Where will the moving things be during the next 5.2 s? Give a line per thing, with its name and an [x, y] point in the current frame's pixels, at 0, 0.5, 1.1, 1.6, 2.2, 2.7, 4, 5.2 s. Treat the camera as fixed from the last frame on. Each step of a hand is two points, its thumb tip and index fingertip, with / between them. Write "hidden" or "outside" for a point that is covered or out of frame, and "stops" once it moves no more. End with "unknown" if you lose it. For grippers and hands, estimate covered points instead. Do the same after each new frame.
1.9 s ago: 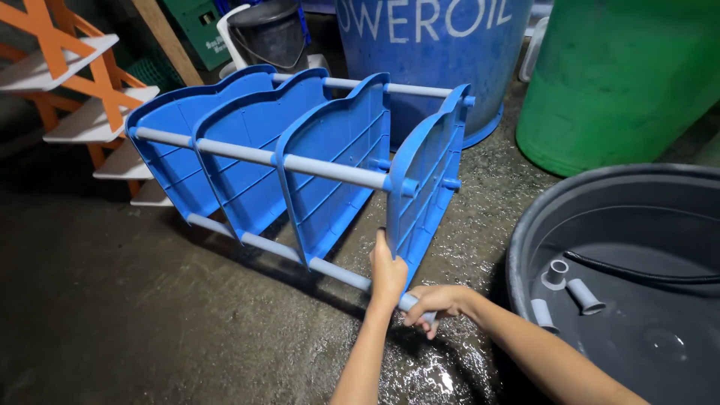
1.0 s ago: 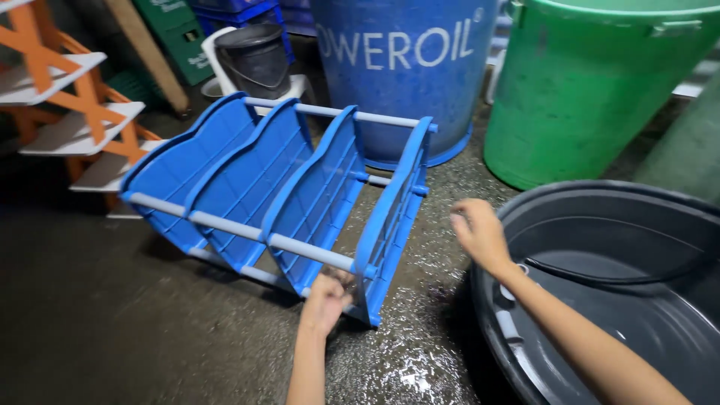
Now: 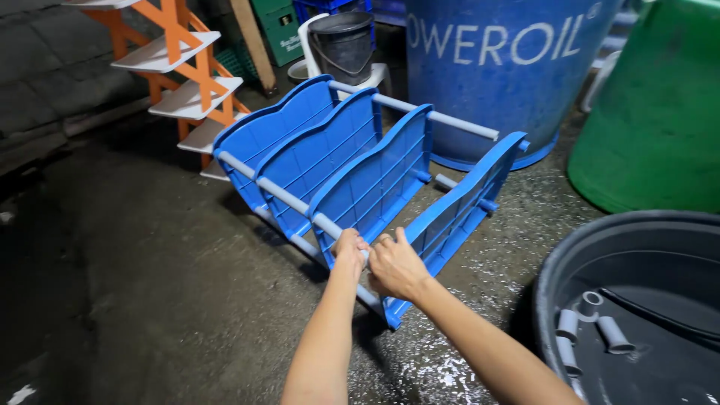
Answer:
blue plastic shelf rack: [321, 169] [311, 170] [315, 161] [316, 160] [319, 174] [309, 157] [318, 151] [308, 150]
blue plastic shelf panel: [459, 219] [440, 212] [440, 220] [434, 224] [456, 234] [429, 252] [453, 253] [461, 313]
blue plastic shelf panel: [377, 186] [365, 186] [368, 169] [367, 173] [370, 194] [361, 185] [380, 179] [370, 192]
gray plastic tube: [338, 233] [341, 234] [331, 197] [329, 194] [322, 249] [323, 213] [481, 105] [431, 139]
gray plastic tube: [448, 182] [428, 178] hidden hidden [443, 193] hidden [356, 311] outside
gray plastic tube: [367, 297] [367, 296] [349, 299] [347, 303] [344, 307] [318, 317] [350, 140] [332, 183]
gray plastic tube: [464, 125] [444, 116] [452, 126] [449, 134] [458, 136] [459, 146] hidden hidden
left hand: [355, 232]/[353, 235] [351, 224]/[355, 234] [341, 195]/[343, 195] [339, 189]/[338, 193] [332, 241]/[332, 247] [325, 196]/[333, 208] [349, 109]/[347, 121] [356, 147]/[348, 142]
right hand: [376, 274]/[381, 260] [378, 284]/[373, 269] [362, 264]/[368, 258] [357, 279]/[363, 276] [371, 286]/[358, 281] [391, 251]/[366, 240] [378, 222]/[389, 199] [434, 243]/[439, 235]

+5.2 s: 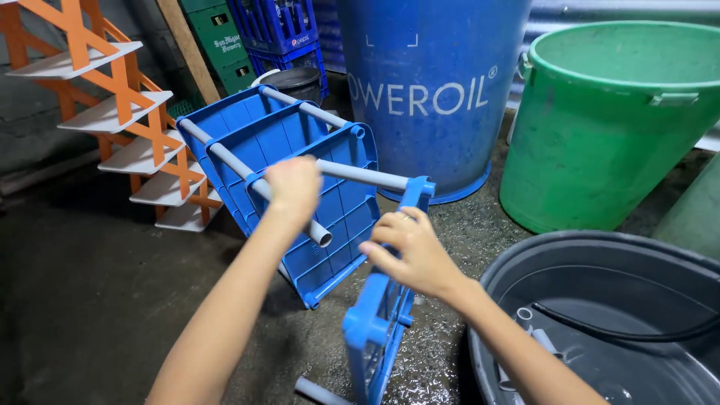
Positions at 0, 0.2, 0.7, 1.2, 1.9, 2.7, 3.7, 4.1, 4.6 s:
blue plastic shelf panel: [388, 309] [418, 300] [484, 260] [487, 240] [477, 244] [525, 245] [529, 300] [509, 315] [426, 281]
gray plastic tube: [362, 175] [397, 172] [427, 153] [414, 178] [419, 185] [526, 376] hidden hidden [598, 398]
gray plastic tube: [323, 394] [336, 395] [405, 362] [437, 321] [435, 329] [437, 253] [372, 296] [351, 317] [345, 307]
gray plastic tube: [292, 211] [311, 214] stops
left hand: [315, 183]/[309, 178] [386, 191]/[396, 162] [426, 146]/[424, 150] [430, 191]/[419, 192] [428, 199]/[418, 197] [541, 364]/[537, 356] [388, 316]/[367, 311] [364, 322]/[357, 324] [362, 315]/[348, 314]
right hand: [366, 254]/[372, 249] [413, 241]/[420, 240] [493, 212]/[509, 206] [498, 217]/[505, 196] [500, 221]/[507, 197] [566, 234]/[577, 224] [634, 289]/[623, 279] [597, 289]/[610, 291] [505, 254]/[508, 240]

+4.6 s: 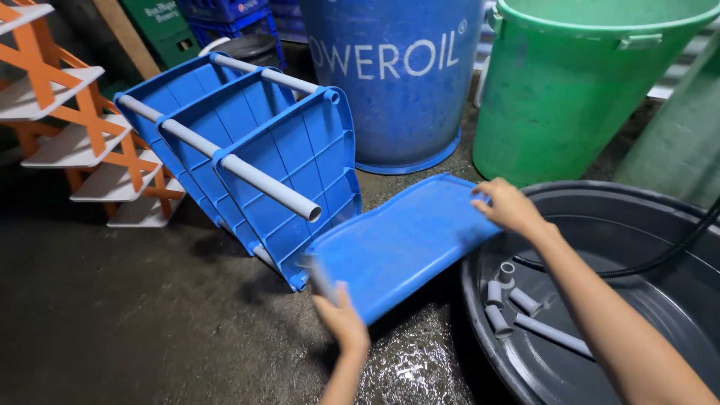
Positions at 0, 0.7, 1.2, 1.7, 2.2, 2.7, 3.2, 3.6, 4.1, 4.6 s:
blue plastic shelf panel: [399, 242] [470, 230] [432, 169] [416, 154] [438, 154] [450, 159] [462, 151] [468, 158] [429, 142] [417, 120]
gray plastic tube: [321, 279] [456, 252] [504, 209] [483, 212] [463, 250] [452, 269] [504, 266] [496, 321] stops
left hand: [339, 284]/[325, 285] [393, 271]/[377, 257] [426, 197]/[406, 179] [423, 164]/[412, 155] [441, 165]/[427, 160] [440, 177]/[428, 168] [444, 166]/[431, 137] [439, 122]/[457, 100] [418, 96]/[430, 73] [408, 69]/[418, 57]
right hand: [472, 206]/[474, 193] [445, 253]/[449, 252] [524, 199]/[517, 194] [543, 204]/[552, 149] [465, 247]/[469, 242] [443, 268]/[449, 254] [526, 281]/[533, 261] [500, 187]/[513, 168] [454, 198]/[458, 192] [451, 169]/[456, 160]

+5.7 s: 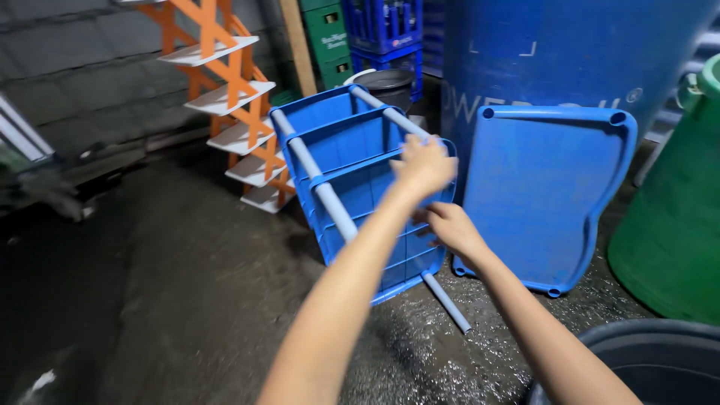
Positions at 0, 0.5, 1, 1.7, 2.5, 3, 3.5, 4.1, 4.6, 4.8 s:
blue plastic shelf rack: [354, 180] [354, 181] [360, 192] [368, 185] [324, 197] [356, 199] [375, 232] [366, 234] [373, 238] [362, 234]
blue plastic shelf panel: [388, 225] [387, 227] [404, 229] [412, 227] [349, 220] [366, 242] [386, 288] [379, 293] [383, 299] [369, 301]
gray plastic tube: [338, 214] [344, 204] [466, 283] outside hidden hidden hidden outside stops
gray plastic tube: [447, 303] [447, 303] [447, 303] [447, 303] [480, 257] [502, 220] [520, 267] [619, 316] outside outside
left hand: [453, 162]/[431, 137] [328, 169]/[329, 183] [354, 176]/[356, 182] [422, 174]/[422, 158] [288, 179]/[289, 164] [308, 233]/[275, 229] [468, 287]/[465, 258] [455, 241]/[460, 231] [473, 238]/[467, 242] [482, 230]/[477, 234]
right hand: [422, 214]/[415, 219] [355, 233]/[365, 218] [443, 296]/[449, 289] [637, 381]/[661, 367] [479, 272]/[496, 272] [505, 235]/[523, 240] [524, 290]/[542, 291] [613, 332]/[622, 344] [507, 245]/[497, 249] [493, 252]/[483, 256]

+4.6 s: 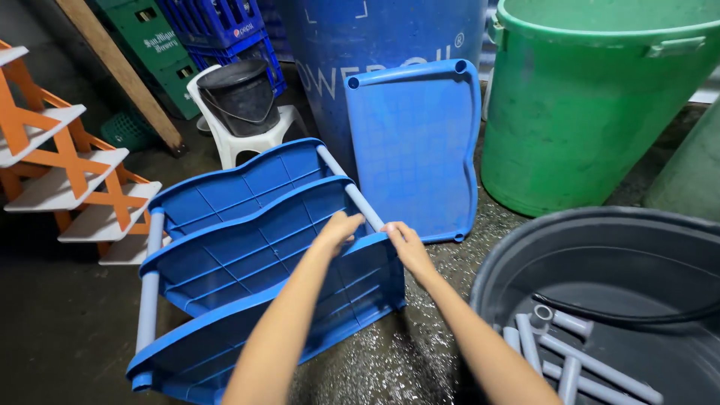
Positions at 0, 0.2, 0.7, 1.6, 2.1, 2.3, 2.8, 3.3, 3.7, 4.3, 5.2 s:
blue plastic shelf rack: [253, 253] [243, 250] [258, 239] [244, 230] [252, 233] [249, 235] [233, 238] [201, 238] [211, 242] [221, 241] [123, 253]
blue plastic shelf panel: [281, 321] [270, 324] [269, 315] [253, 307] [268, 313] [276, 313] [279, 306] [288, 274] [299, 278] [304, 273] [253, 317]
left hand: [362, 220]/[359, 225] [373, 205]/[370, 211] [371, 209]/[373, 210] [303, 198]/[300, 212] [150, 293]/[135, 301] [156, 299]/[157, 306] [151, 298]/[153, 302] [194, 285]/[195, 290] [194, 279]/[205, 290] [198, 298]/[191, 302] [176, 213]/[173, 223]
right hand: [389, 224]/[383, 230] [379, 235]/[372, 240] [378, 233]/[374, 243] [343, 246]/[361, 252] [326, 245]/[352, 220] [361, 220]/[381, 214] [405, 203]/[405, 204] [181, 347]/[172, 297] [192, 380]/[195, 347] [171, 372]/[172, 356] [133, 321]/[146, 315]

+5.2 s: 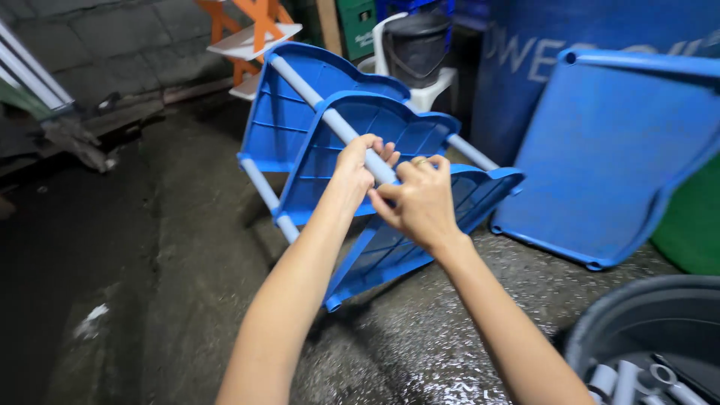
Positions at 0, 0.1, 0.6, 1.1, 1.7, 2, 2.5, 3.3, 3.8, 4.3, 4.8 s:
blue plastic shelf rack: [354, 152] [350, 140] [388, 123] [378, 134] [435, 125] [437, 126] [430, 128] [391, 131] [403, 154] [400, 144] [365, 185]
blue plastic shelf panel: [422, 236] [416, 234] [412, 218] [380, 226] [435, 209] [454, 217] [455, 217] [435, 219] [466, 231] [455, 226] [451, 201]
left hand: [376, 140]/[372, 147] [406, 124]/[403, 126] [475, 118]/[475, 118] [459, 116]/[455, 119] [387, 103]/[364, 96] [377, 127]/[380, 135] [399, 131]/[391, 130] [352, 121]/[369, 137] [381, 262]/[377, 276] [356, 254]/[352, 263] [339, 213]/[338, 223]
right hand: [374, 196]/[383, 195] [401, 179]/[410, 180] [466, 158]/[464, 156] [489, 166]/[488, 176] [503, 147]/[506, 129] [354, 183]/[358, 149] [368, 173]/[379, 166] [402, 205]/[389, 177] [487, 163]/[489, 155] [547, 139]/[544, 136] [566, 231]/[587, 214]

